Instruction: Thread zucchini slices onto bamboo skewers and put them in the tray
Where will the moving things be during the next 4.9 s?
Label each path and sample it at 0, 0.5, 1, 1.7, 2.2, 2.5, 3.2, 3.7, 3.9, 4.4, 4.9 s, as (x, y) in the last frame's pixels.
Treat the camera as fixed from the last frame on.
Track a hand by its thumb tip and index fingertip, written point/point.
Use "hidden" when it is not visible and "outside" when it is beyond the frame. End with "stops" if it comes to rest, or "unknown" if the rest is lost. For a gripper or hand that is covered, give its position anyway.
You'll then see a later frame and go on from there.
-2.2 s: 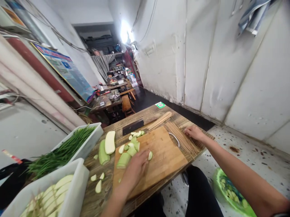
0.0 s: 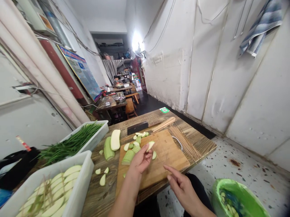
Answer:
bamboo skewer: (166, 168) (166, 171) (166, 170) (165, 169) (167, 174) (168, 174) (169, 173) (170, 172) (170, 173) (172, 175) (175, 175)
half-moon zucchini slice: (150, 145) (150, 147) (151, 147) (156, 146) (158, 145) (160, 145) (163, 147) (163, 148) (164, 148) (165, 151) (164, 151)
left hand: (149, 145)/(149, 143) (148, 146)/(150, 144) (149, 145)/(150, 144) (155, 143)/(156, 144) (158, 143)/(158, 143) (159, 143)/(159, 143) (162, 145)/(162, 145) (163, 145)/(164, 145) (163, 146)/(164, 146) (165, 148)/(166, 149) (161, 146)/(163, 148)
right hand: (167, 175)/(162, 166) (166, 176)/(160, 172) (167, 176)/(161, 171) (163, 166)/(158, 168) (162, 164)/(157, 165) (163, 163)/(157, 163) (165, 161)/(159, 162) (165, 161)/(160, 163) (165, 161)/(160, 164) (165, 159)/(161, 165) (169, 167)/(165, 172)

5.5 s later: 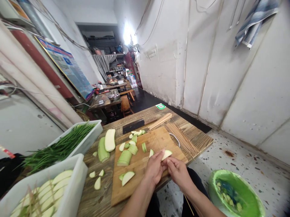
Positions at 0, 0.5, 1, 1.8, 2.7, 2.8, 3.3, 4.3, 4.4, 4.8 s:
bamboo skewer: (174, 172) (173, 172) (173, 171) (167, 176) (168, 177) (168, 177) (168, 177) (167, 175) (167, 174) (168, 172)
half-moon zucchini slice: (166, 154) (166, 156) (166, 159) (161, 163) (161, 166) (161, 165) (161, 165) (161, 163) (162, 162) (162, 160)
half-moon zucchini slice: (145, 147) (145, 148) (148, 144) (145, 145) (148, 146) (149, 146) (150, 146) (153, 147) (153, 147) (158, 151)
left hand: (164, 150)/(167, 152) (145, 151)/(146, 142) (146, 150)/(151, 141) (145, 143)/(146, 142) (147, 144)/(148, 143) (147, 144)/(148, 143) (148, 144)/(149, 143) (152, 145)/(153, 144) (152, 145)/(153, 144) (156, 148)/(156, 147)

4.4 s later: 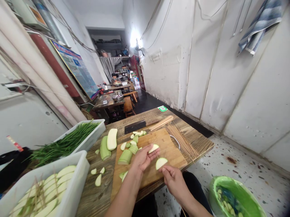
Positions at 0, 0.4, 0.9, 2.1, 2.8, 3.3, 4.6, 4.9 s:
half-moon zucchini slice: (161, 163) (161, 160) (162, 157) (163, 162) (157, 168) (158, 168) (160, 166) (160, 165)
half-moon zucchini slice: (154, 148) (158, 151) (158, 150) (159, 155) (153, 162) (154, 161) (156, 160) (156, 158)
half-moon zucchini slice: (140, 149) (140, 149) (140, 149) (144, 154) (146, 150) (147, 150) (152, 149) (153, 149)
left hand: (153, 146)/(154, 145) (156, 148)/(156, 147) (149, 145)/(151, 145) (146, 154)/(146, 153) (144, 148)/(146, 147) (145, 148)/(147, 146) (150, 146)/(152, 148) (152, 146)/(153, 147)
right hand: (161, 167)/(158, 174) (161, 165)/(158, 171) (162, 160)/(159, 165) (162, 166)/(160, 172) (158, 174)/(161, 185) (159, 172)/(160, 183) (160, 171)/(160, 181) (161, 170)/(161, 179)

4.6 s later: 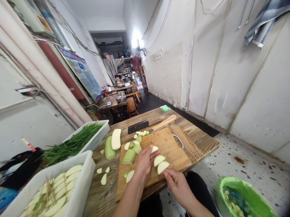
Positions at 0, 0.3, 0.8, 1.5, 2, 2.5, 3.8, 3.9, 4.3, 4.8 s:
bamboo skewer: (167, 176) (167, 175) (167, 170) (167, 167) (166, 174) (168, 174) (172, 176) (169, 181) (166, 197) (166, 198)
half-moon zucchini slice: (163, 166) (163, 165) (163, 158) (165, 158) (162, 166) (164, 166) (169, 168) (165, 173) (162, 188) (162, 188)
half-moon zucchini slice: (159, 160) (160, 158) (159, 152) (158, 146) (156, 152) (159, 159) (164, 160) (161, 166) (155, 180) (156, 180)
half-moon zucchini slice: (155, 149) (156, 149) (157, 147) (155, 141) (150, 147) (152, 147) (160, 154) (156, 159) (150, 174) (150, 174)
half-moon zucchini slice: (130, 176) (130, 176) (130, 176) (130, 176) (130, 176) (130, 176) (135, 170) (136, 166) (138, 159) (138, 159)
left hand: (153, 146)/(155, 147) (155, 146)/(156, 147) (157, 146)/(160, 148) (165, 154)/(164, 156) (157, 146)/(158, 148) (151, 142)/(156, 143) (137, 172)/(137, 171) (139, 166)/(139, 165) (138, 159)/(139, 157) (138, 158)/(140, 157)
right hand: (163, 171)/(164, 181) (164, 170)/(164, 179) (163, 162)/(160, 170) (164, 167)/(163, 176) (164, 173)/(164, 184) (167, 173)/(167, 184) (170, 177)/(169, 183) (168, 183)/(167, 191) (165, 197)/(164, 208) (165, 198)/(164, 209)

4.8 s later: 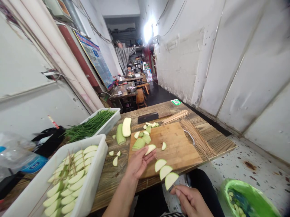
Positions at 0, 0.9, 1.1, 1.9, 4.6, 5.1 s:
left hand: (149, 148)/(150, 147) (152, 149)/(153, 149) (153, 150)/(154, 149) (154, 146)/(157, 146) (77, 166)/(75, 166) unknown

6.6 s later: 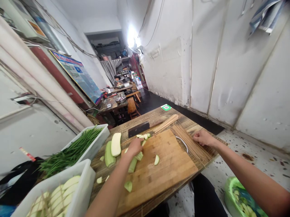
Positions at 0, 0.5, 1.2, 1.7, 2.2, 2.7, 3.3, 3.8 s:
bamboo skewer: hidden hidden (171, 181) (171, 190) (172, 190) (172, 189) (172, 189) (169, 180)
half-moon zucchini slice: hidden (156, 154) (148, 147) (149, 152) (150, 153) (151, 152) (153, 154) (157, 153)
left hand: (142, 146)/(146, 141) (154, 155)/(158, 155) (147, 147)/(148, 143) (147, 152)/(149, 150) (148, 152)/(150, 151) (149, 151)/(150, 150) (151, 153)/(153, 151) (155, 152)/(157, 150)
right hand: (191, 138)/(192, 139) (196, 139)/(198, 140) (171, 180)/(165, 177) (171, 193)/(163, 187) (172, 193)/(164, 187) (173, 193)/(164, 186) (171, 190)/(164, 187) (165, 176)/(159, 169)

